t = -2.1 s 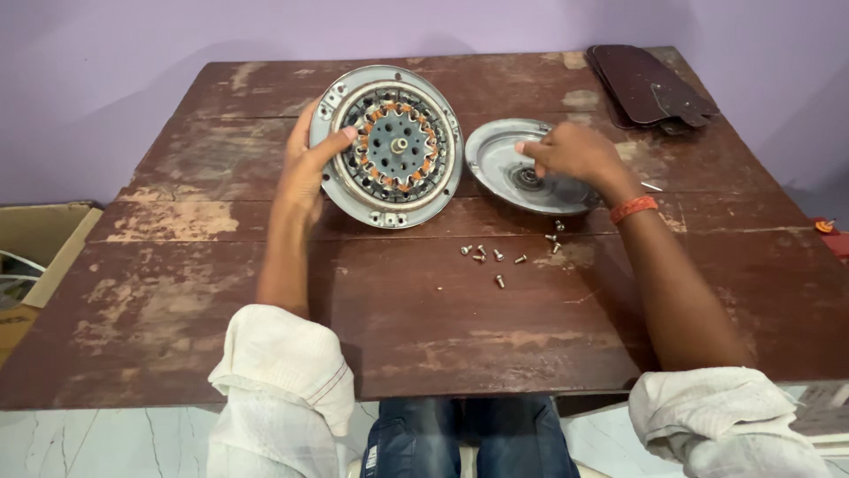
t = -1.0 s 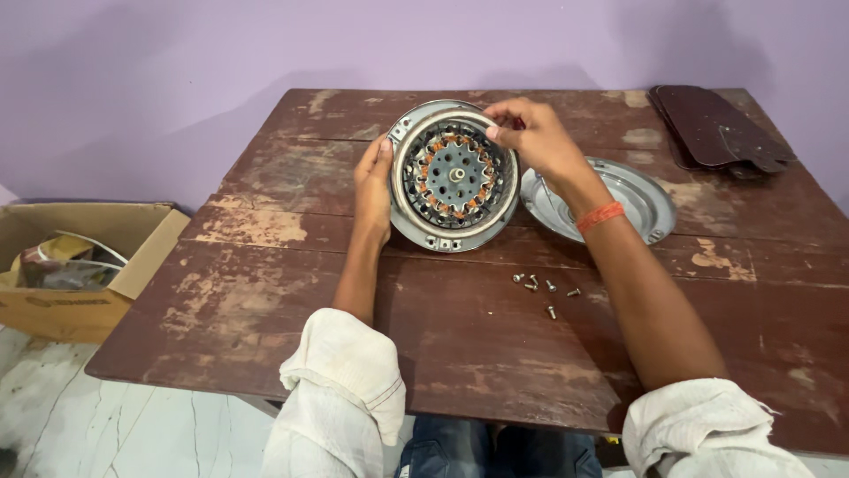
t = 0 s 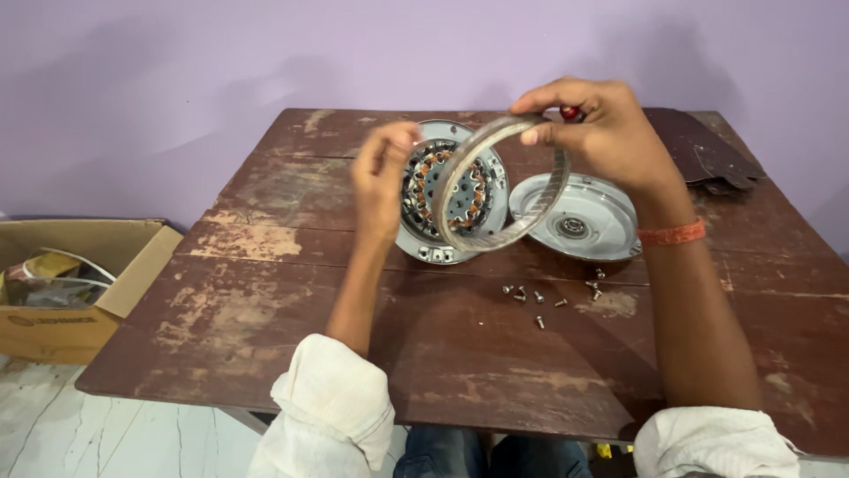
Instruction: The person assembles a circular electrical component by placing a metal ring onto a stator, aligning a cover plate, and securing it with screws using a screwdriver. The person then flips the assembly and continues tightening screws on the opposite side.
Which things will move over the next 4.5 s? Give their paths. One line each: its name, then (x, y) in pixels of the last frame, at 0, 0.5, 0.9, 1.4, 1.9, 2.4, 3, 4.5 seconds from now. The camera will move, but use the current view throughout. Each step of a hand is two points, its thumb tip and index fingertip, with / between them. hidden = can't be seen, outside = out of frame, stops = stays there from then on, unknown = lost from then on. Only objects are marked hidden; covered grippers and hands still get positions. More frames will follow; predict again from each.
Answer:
metal rotor ring: (501, 183) (480, 147) (467, 192) (499, 199) (494, 177) (451, 146) (440, 173) (444, 183)
clear screwdriver with red cap: (580, 139) (621, 158) (618, 178) (614, 205) (610, 234) stops
left hand: (404, 140)/(415, 135) (396, 147)/(412, 178) (472, 260)/(454, 255) (508, 279)/(509, 282) (496, 259)/(509, 250) (413, 211)/(400, 177) (403, 194)/(390, 188) (408, 202)/(350, 174)
right hand: (523, 139)/(514, 114) (568, 84)/(559, 89) (610, 126)/(614, 134) (586, 185)/(593, 185) (535, 97)/(500, 96) (516, 98)/(500, 98) (490, 139)/(486, 134) (484, 159)/(488, 150)

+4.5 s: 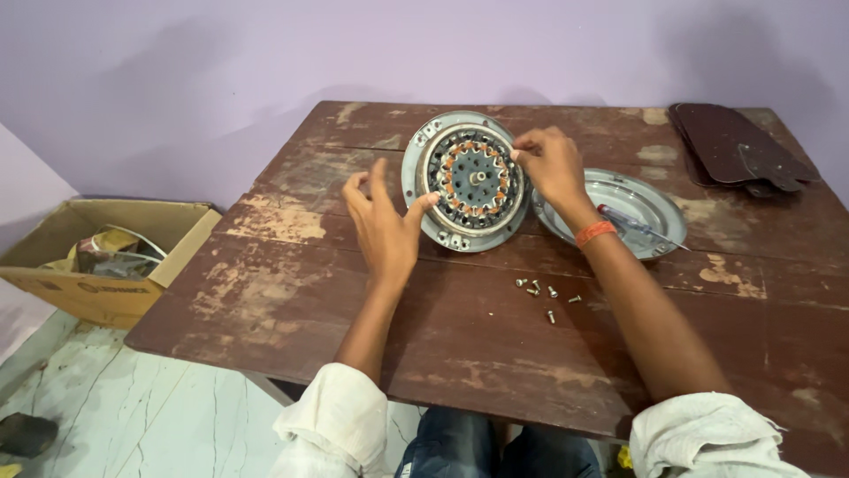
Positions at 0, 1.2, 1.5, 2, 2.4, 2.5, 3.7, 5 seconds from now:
round cover plate, black outside and grey inside: (610, 215) (610, 215) (610, 215) (614, 213) (677, 159) (670, 156) (496, 144) (467, 182)
left hand: (434, 195)/(381, 168) (448, 215)/(400, 173) (448, 216)/(403, 172) (450, 214)/(404, 170) (451, 215)/(404, 171) (450, 215)/(403, 172) (451, 215)/(403, 170) (452, 200)/(442, 178)
right hand: (513, 155)/(517, 146) (514, 172)/(523, 154) (556, 161)/(557, 145) (648, 179)/(648, 169) (723, 92)/(728, 69) (713, 90)/(721, 71) (524, 131)/(538, 134) (450, 141)/(434, 146)

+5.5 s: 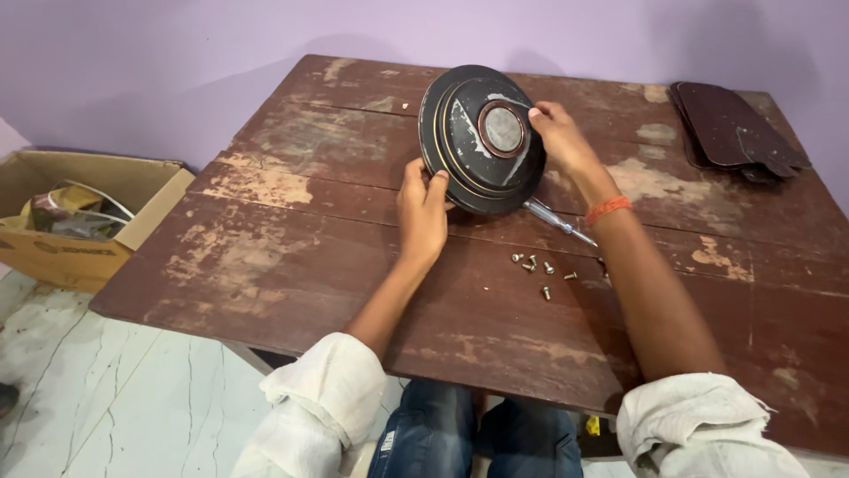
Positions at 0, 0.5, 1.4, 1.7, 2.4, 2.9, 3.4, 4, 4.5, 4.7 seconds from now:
black motor housing with stator and shaft: (471, 143) (470, 142) (441, 146) (444, 149) (450, 157) (448, 145) (458, 157) (468, 150) (466, 149) (458, 141)
round cover plate, black outside and grey inside: (484, 139) (479, 137) (444, 143) (447, 147) (456, 155) (449, 144) (461, 156) (473, 150) (471, 152) (459, 159)
left hand: (441, 172)/(437, 160) (429, 168)/(428, 159) (374, 155)/(376, 165) (376, 149)/(376, 162) (385, 131)/(388, 145) (382, 126)/(384, 144) (380, 130)/(396, 137) (388, 107)/(399, 131) (375, 153)/(410, 157) (355, 122)/(377, 159)
right hand: (533, 110)/(539, 101) (537, 109)/(529, 115) (518, 102)/(509, 130) (522, 107)/(506, 137) (524, 106)/(496, 123) (526, 87)/(511, 120) (512, 105)/(517, 121) (541, 92)/(520, 110) (551, 83)/(536, 113) (548, 76)/(530, 106)

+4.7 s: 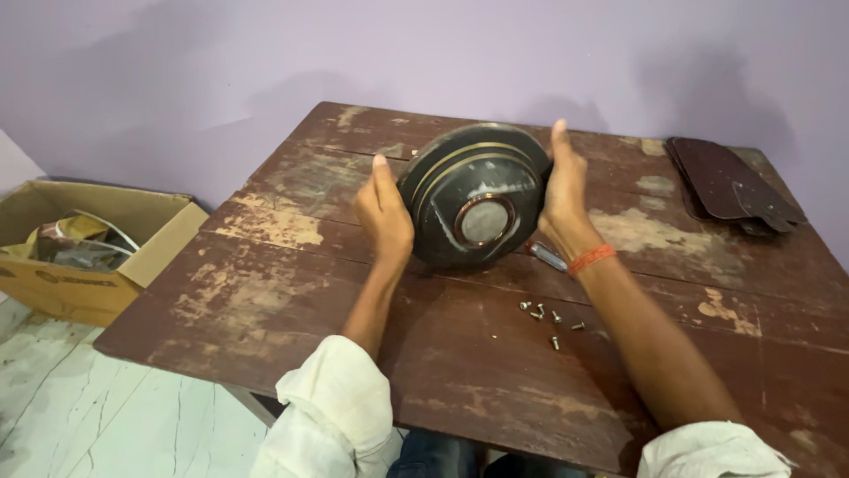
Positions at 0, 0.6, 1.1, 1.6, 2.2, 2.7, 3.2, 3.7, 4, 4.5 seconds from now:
black motor housing with stator and shaft: (475, 183) (473, 172) (474, 215) (457, 225) (474, 222) (510, 223) (549, 198) (550, 203) (542, 210) (489, 237)
metal rotor ring: hidden hidden hidden hidden hidden hidden (486, 258) (449, 247) (458, 254) (461, 263)
round cover plate, black outside and grey inside: (478, 202) (475, 214) (465, 247) (440, 243) (461, 245) (494, 258) (482, 268) (449, 253) (458, 259) (461, 267)
left hand: (379, 162)/(396, 196) (393, 143)/(397, 172) (372, 146)/(396, 179) (375, 153)/(400, 158) (398, 154)/(405, 181) (458, 176)/(442, 203) (470, 196)/(442, 223) (424, 208)/(393, 182) (415, 240)/(409, 204) (389, 187)/(419, 197)
right hand: (562, 129)/(544, 155) (541, 138)/(524, 169) (479, 164)/(485, 151) (488, 165)/(494, 153) (505, 159)/(510, 148) (540, 149)/(541, 144) (607, 133)/(610, 127) (609, 131)/(613, 125) (596, 133)/(600, 126) (515, 152)/(519, 145)

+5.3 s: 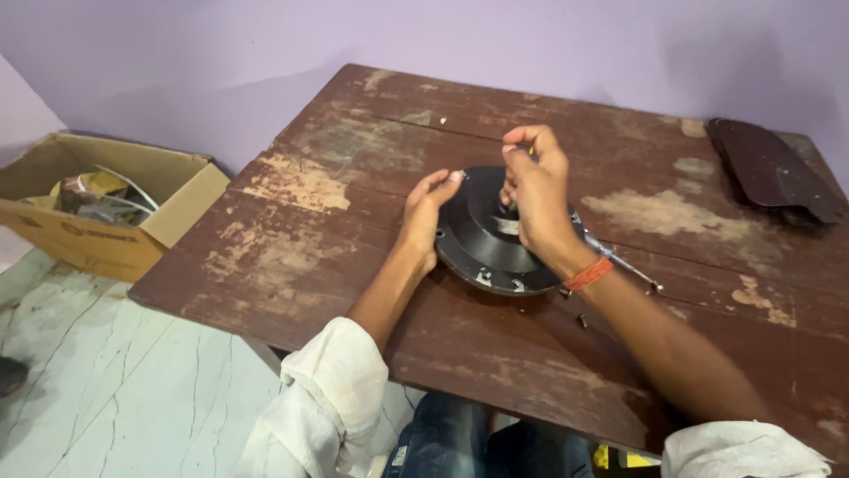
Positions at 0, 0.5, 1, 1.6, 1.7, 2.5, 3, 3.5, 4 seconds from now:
clear screwdriver with red cap: (608, 254) (608, 254) (608, 254) (608, 254) (608, 254) (608, 254) (608, 254) (627, 247) (643, 231)
left hand: (454, 174)/(453, 168) (449, 179)/(440, 161) (452, 180)/(433, 196) (459, 167)/(436, 185) (456, 168)/(430, 191) (439, 169)/(430, 190) (442, 172)/(432, 187) (439, 182)/(423, 188) (434, 193)/(435, 182)
right hand: (508, 148)/(510, 140) (558, 125)/(551, 130) (534, 168)/(539, 181) (542, 170)/(549, 188) (541, 170)/(542, 181) (552, 193)/(552, 198) (591, 223)/(601, 227) (616, 253)/(627, 242) (629, 250)/(635, 242)

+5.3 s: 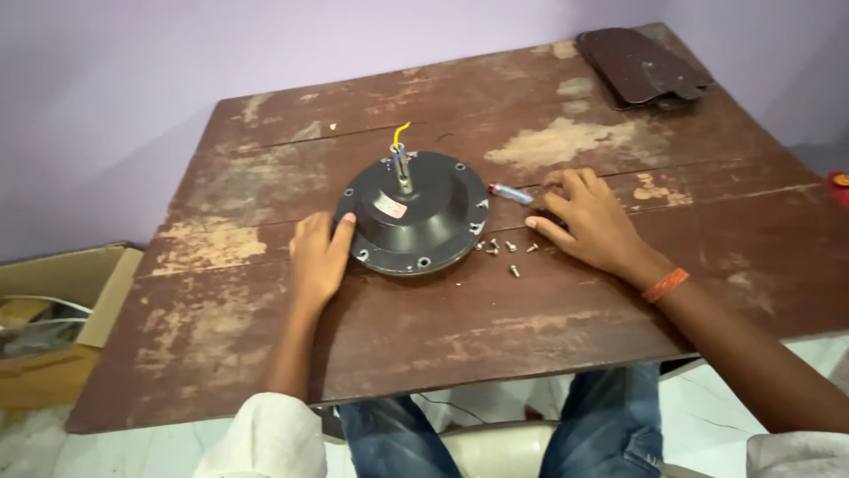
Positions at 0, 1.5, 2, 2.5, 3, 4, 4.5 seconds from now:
clear screwdriver with red cap: (521, 198) (521, 198) (521, 198) (520, 171) (519, 146) (448, 188) (461, 168)
small metal screw: (532, 247) (439, 253) (442, 254) (441, 246) stops
left hand: (348, 219)/(338, 225) (357, 213)/(352, 215) (355, 217)/(350, 212) (357, 222)/(348, 213) (339, 199)/(331, 196) (346, 189)/(346, 206) (362, 178)/(367, 200)
right hand: (531, 226)/(539, 208) (446, 263)/(449, 255) (454, 267)/(456, 259) (496, 205)/(501, 178) (529, 137)/(525, 131) (457, 187)/(446, 154) (473, 164)/(460, 127)

